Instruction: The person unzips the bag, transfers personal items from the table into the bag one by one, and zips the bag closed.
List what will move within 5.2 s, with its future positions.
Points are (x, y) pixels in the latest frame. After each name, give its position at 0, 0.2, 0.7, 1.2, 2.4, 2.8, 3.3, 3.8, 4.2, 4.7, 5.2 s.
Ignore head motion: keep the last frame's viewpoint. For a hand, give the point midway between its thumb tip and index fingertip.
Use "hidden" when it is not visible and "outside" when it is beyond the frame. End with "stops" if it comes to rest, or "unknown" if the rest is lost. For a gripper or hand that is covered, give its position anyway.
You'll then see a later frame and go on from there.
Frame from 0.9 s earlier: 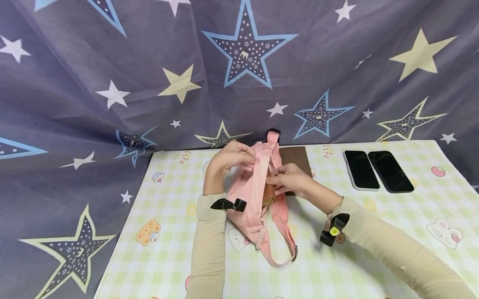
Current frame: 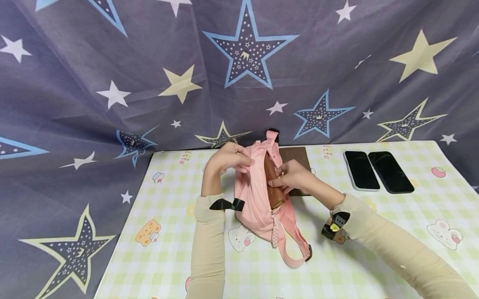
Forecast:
tan quilted zip wallet: (273, 184) (272, 184) (270, 186) (270, 189) (266, 191) (262, 195) (274, 184) (265, 185) (262, 189) (263, 192) (270, 186)
right hand: (266, 182) (265, 181) (263, 182) (261, 181) (257, 181) (255, 180) (266, 176) (261, 178) (257, 179) (258, 178) (262, 182)

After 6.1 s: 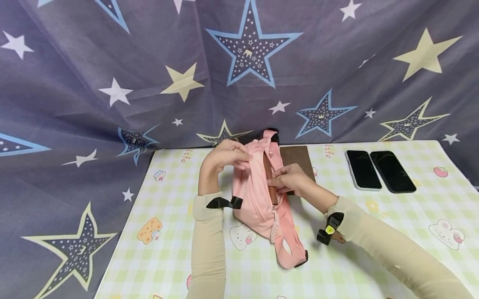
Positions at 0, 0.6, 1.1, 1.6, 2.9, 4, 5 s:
flat dark brown leather wallet: (296, 159) (296, 159) (296, 159) (296, 159) (296, 159) (296, 159) (301, 171)
right hand: (262, 181) (264, 183) (265, 183) (278, 162) (299, 167) stops

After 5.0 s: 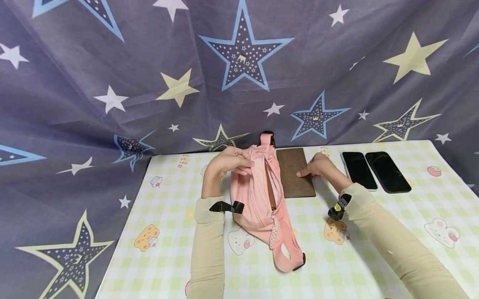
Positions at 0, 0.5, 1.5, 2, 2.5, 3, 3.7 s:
flat dark brown leather wallet: (296, 173) (296, 174) (296, 169) (293, 167) (291, 165) (290, 161) (294, 163)
right hand: (297, 172) (297, 173) (296, 167) stops

